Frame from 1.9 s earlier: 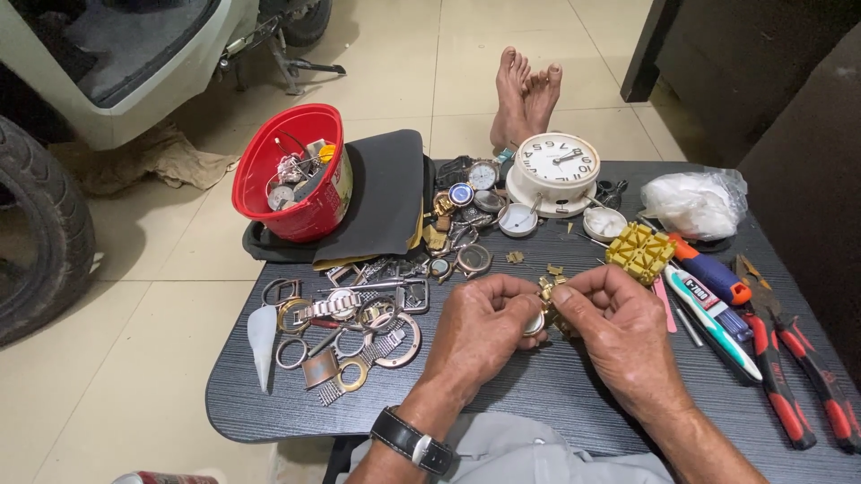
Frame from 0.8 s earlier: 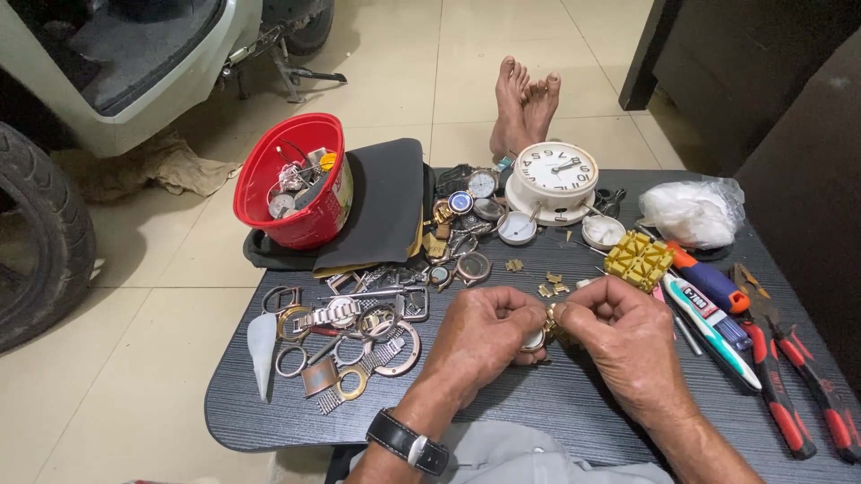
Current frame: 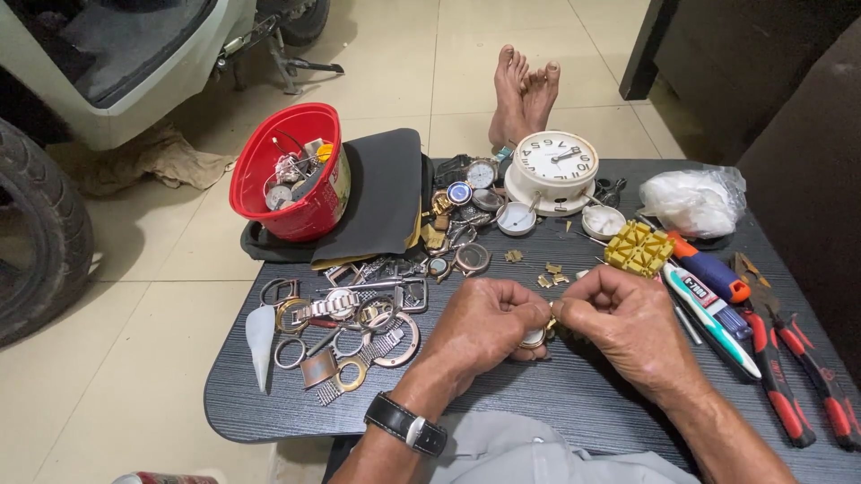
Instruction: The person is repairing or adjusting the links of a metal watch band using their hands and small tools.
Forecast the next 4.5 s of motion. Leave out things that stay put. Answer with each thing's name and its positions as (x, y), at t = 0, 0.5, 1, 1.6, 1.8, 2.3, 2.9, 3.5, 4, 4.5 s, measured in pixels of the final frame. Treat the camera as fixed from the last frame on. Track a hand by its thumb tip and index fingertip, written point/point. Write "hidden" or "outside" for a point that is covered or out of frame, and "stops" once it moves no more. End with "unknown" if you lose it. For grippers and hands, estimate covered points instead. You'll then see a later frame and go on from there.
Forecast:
small gold wristwatch with white dial: (535, 335) (529, 327) (519, 310) stops
left hand: (546, 316)/(545, 320) (537, 304)/(539, 308) (520, 287)/(525, 288) (523, 287)/(528, 290) (523, 286)/(529, 291) (524, 282)/(530, 286) (524, 284)/(531, 288) (526, 285)/(531, 288) (526, 286)/(534, 294) (527, 286)/(533, 295)
right hand: (566, 315)/(564, 314) (564, 295)/(566, 292) (554, 319)/(557, 315) (560, 293)/(566, 281) (557, 294)/(566, 272) (549, 303)/(562, 281) stops

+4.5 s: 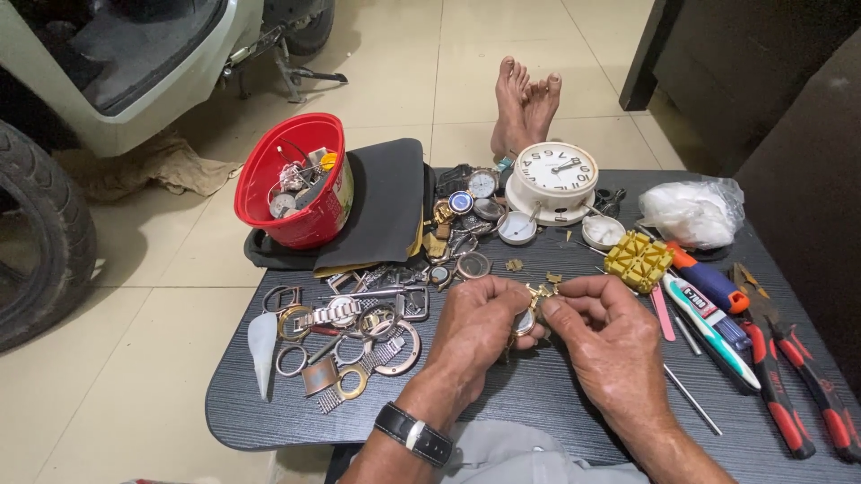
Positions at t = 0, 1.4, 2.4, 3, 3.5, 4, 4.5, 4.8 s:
right hand: (548, 313)/(560, 296) (561, 318)/(554, 301) (558, 306)/(561, 285) (561, 309)/(566, 290) (548, 313)/(556, 296) (552, 311)/(556, 299) (550, 319)/(545, 321) (552, 321)/(549, 325)

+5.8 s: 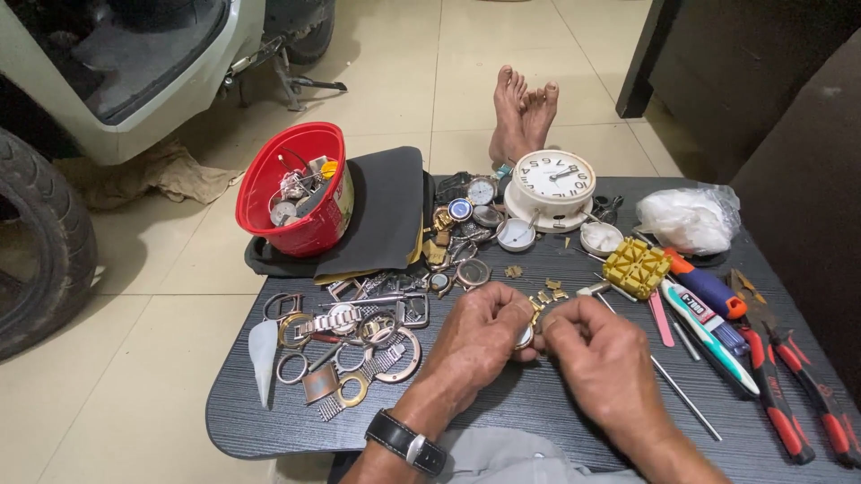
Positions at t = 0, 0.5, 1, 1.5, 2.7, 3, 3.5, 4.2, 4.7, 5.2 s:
small gold wristwatch with white dial: (526, 335) (528, 338) (518, 328) (523, 337) (521, 333) (517, 331) (517, 332) (514, 327) (504, 321) (499, 314)
left hand: (532, 310)/(535, 319) (536, 314)/(535, 320) (521, 300)/(526, 306) (526, 309)/(531, 321) (523, 306)/(528, 314) (518, 305)/(523, 308) (520, 306)/(526, 312) (518, 299)/(523, 308) (504, 290)/(512, 298) (494, 284)/(503, 289)
right hand: (553, 328)/(545, 335) (556, 328)/(547, 340) (555, 318)/(547, 331) (547, 323)/(544, 336) (545, 318)/(539, 332) (551, 319)/(541, 334) (545, 321)/(538, 334) (557, 308)/(535, 318) (582, 307)/(573, 305) (532, 316)/(537, 313)

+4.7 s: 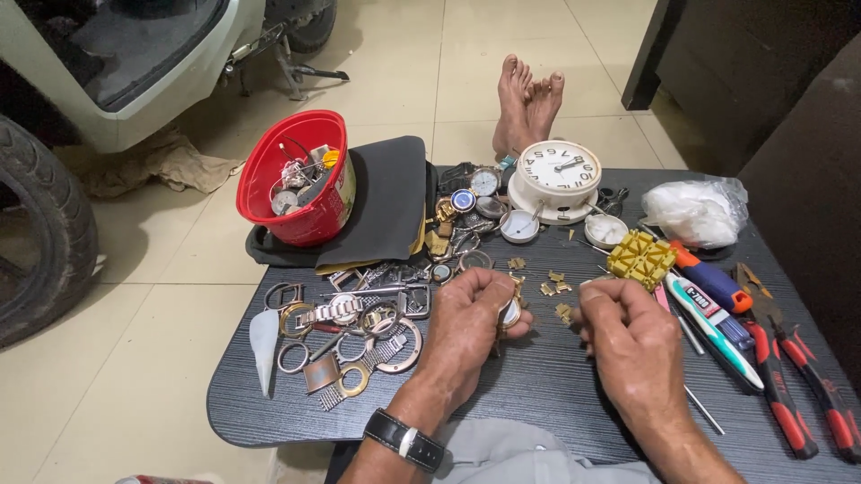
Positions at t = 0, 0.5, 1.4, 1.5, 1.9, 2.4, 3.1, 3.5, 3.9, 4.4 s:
gold watch band link: (548, 289) (547, 289) (545, 288) hidden hidden hidden hidden (548, 287) (544, 288) (527, 283)
right hand: (590, 298)/(579, 296) (538, 307)/(543, 305) (558, 291)/(545, 279) (551, 298)/(535, 281) (541, 299)/(554, 280) (541, 298)/(554, 281) (544, 306)/(555, 299) (540, 301)/(554, 294) (559, 296)/(546, 277) (535, 298)/(537, 291)

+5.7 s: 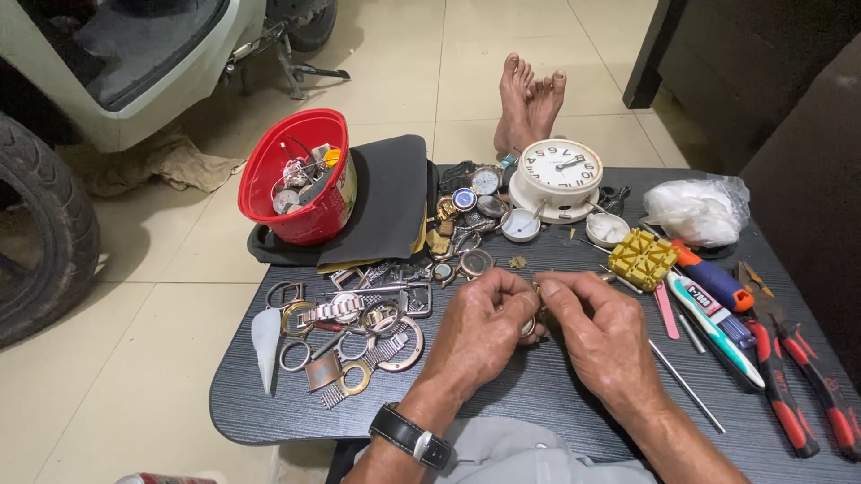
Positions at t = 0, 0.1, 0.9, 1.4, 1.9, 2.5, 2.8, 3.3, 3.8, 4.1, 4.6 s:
left hand: (533, 302)/(536, 306) (528, 296)/(533, 300) (518, 295)/(529, 283) (533, 301)/(536, 293) (534, 300)/(537, 292) (514, 297)/(532, 281) (520, 301)/(514, 262) (522, 301)/(518, 267) (529, 297)/(525, 270) (530, 296)/(536, 306) (532, 299)/(534, 306)
right hand: (548, 291)/(538, 287) (552, 294)/(541, 285) (560, 288)/(551, 296) (550, 297)/(544, 299) (558, 294)/(544, 313) (552, 293)/(546, 297) (553, 293)/(543, 296) (550, 293)/(542, 305) (550, 296)/(548, 306) (554, 296)/(549, 311) (549, 303)/(542, 312)

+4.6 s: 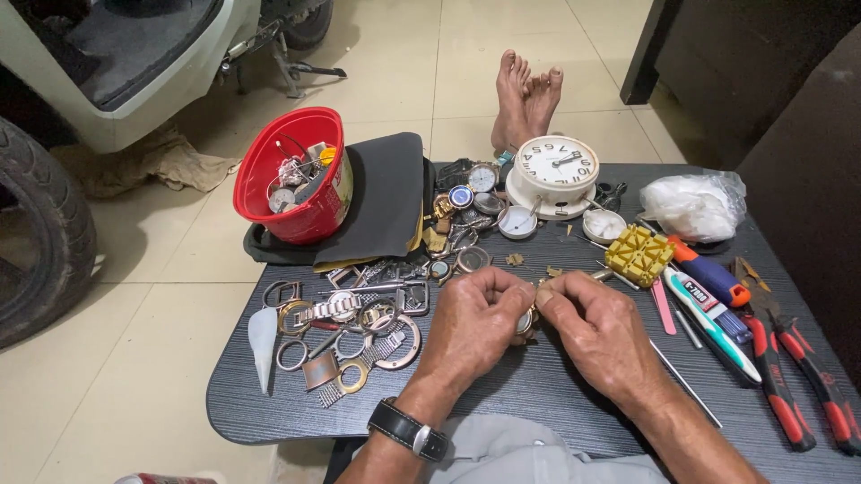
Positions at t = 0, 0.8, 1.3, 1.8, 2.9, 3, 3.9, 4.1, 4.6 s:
left hand: (528, 296)/(531, 303) (521, 284)/(525, 289) stops
right hand: (545, 299)/(539, 308) (550, 301)/(552, 276) (547, 303)/(558, 278) (547, 303)/(559, 281) (548, 298)/(536, 292) (552, 300)/(539, 285) (551, 308)/(556, 281) stops

